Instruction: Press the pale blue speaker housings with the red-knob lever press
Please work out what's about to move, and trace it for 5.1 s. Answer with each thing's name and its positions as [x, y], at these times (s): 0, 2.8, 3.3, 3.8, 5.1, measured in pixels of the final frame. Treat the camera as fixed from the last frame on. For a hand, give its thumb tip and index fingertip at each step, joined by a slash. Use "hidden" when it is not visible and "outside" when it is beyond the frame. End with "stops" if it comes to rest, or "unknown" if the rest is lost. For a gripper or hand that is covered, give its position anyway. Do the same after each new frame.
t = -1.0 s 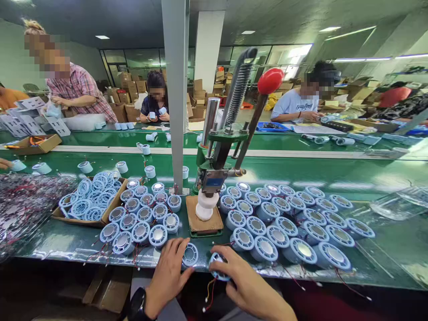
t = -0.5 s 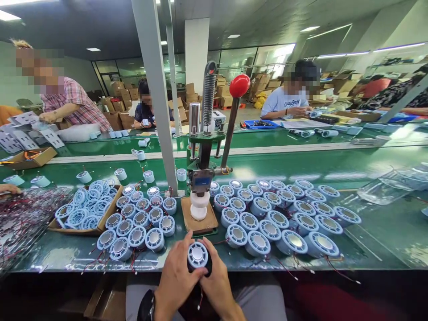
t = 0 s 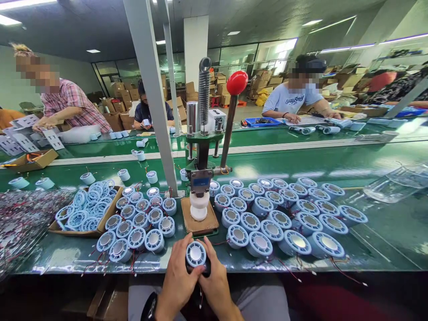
pale blue speaker housing: [196, 257] [375, 238] hidden hidden hidden
pale blue slotted ring: [196, 253] [377, 234] hidden hidden hidden
pale blue speaker housing: hidden hidden hidden [231, 164] [192, 256]
pale blue slotted ring: hidden [86, 222] [188, 260] [185, 256] [192, 253]
left hand: [195, 266]/[192, 236] [83, 216]/[87, 215] [182, 251]/[187, 249] [182, 262]/[187, 242] [190, 269]/[191, 233]
right hand: [199, 264]/[200, 240] [369, 219]/[357, 200] [235, 172]/[238, 169] [232, 166]/[231, 160] [196, 265]/[196, 238]

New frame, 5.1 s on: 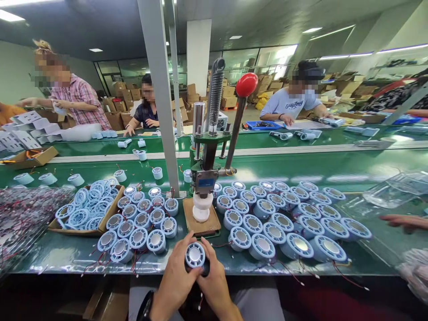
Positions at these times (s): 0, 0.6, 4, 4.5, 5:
pale blue speaker housing: [195, 258] [198, 257] [383, 234] hidden hidden
pale blue slotted ring: [195, 254] [198, 255] [387, 229] hidden hidden
pale blue speaker housing: hidden hidden [222, 175] [222, 175] [218, 207]
right hand: [198, 267]/[199, 240] [215, 249]/[208, 221] [375, 228]/[383, 223] [242, 159]/[245, 157] unknown

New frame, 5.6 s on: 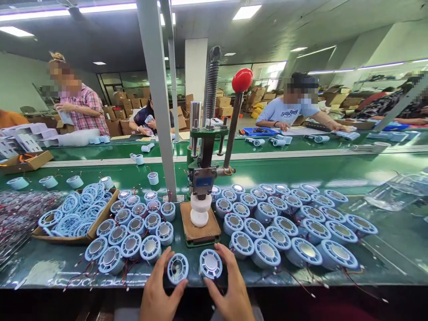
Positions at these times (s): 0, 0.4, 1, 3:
red-knob press lever: [235, 118] [235, 118] [235, 118] [256, 136]
pale blue speaker housing: [211, 265] [194, 264] [195, 266] hidden
pale blue slotted ring: [178, 268] [194, 260] [195, 261] hidden
left hand: [179, 274]/[171, 248] [192, 273]/[189, 237] [193, 274]/[189, 244] unknown
right hand: [213, 274]/[214, 244] [199, 267]/[202, 246] [195, 266]/[206, 242] [276, 119]/[265, 107]

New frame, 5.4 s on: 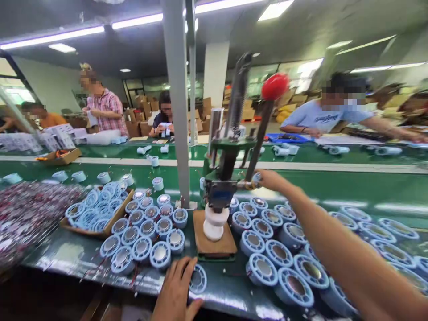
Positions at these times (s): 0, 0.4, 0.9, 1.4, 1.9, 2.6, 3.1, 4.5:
red-knob press lever: [262, 129] [262, 129] [262, 129] [262, 129] [262, 129] [262, 129] [262, 126] [275, 137]
pale blue speaker housing: [257, 179] [238, 311] [231, 294] [205, 284] [204, 282] [203, 284] [203, 281] [212, 233]
pale blue slotted ring: [197, 279] [195, 284] [197, 282] [205, 280] [204, 278] [203, 281] [203, 277] [212, 228]
left hand: [193, 298]/[195, 263] [194, 299]/[194, 259] [193, 295]/[193, 256] [199, 293]/[195, 253] [200, 292]/[197, 254] [199, 296]/[193, 262] [204, 291]/[197, 260] [220, 242]/[207, 212]
right hand: [252, 177]/[252, 176] outside/[227, 313] [228, 305]/[231, 276] [210, 293]/[211, 260] [208, 290]/[221, 254] [211, 310]/[207, 262] [274, 99]/[287, 68] [304, 102]/[287, 84]

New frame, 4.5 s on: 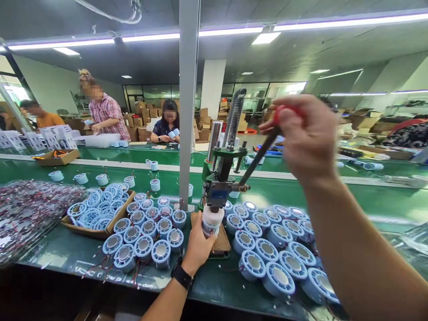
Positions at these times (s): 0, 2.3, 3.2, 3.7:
red-knob press lever: [265, 146] [256, 141] stops
pale blue speaker housing: hidden [257, 184] [204, 279] [202, 276]
left hand: [217, 237]/[206, 210] [192, 287]/[200, 264] [197, 288]/[203, 251] [196, 285]/[195, 251]
right hand: [284, 123]/[273, 109] [250, 184]/[251, 181] [210, 288]/[207, 262] [200, 282]/[213, 257]

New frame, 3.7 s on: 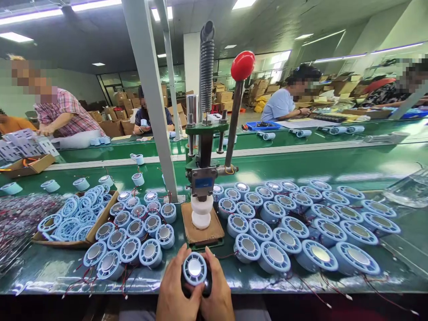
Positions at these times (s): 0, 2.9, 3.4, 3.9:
pale blue speaker housing: [195, 271] [393, 201] hidden hidden
pale blue slotted ring: [195, 267] [396, 195] hidden hidden
right hand: [194, 276]/[205, 250] [369, 199]/[403, 191] [365, 167]/[369, 167] [231, 167]/[233, 165]

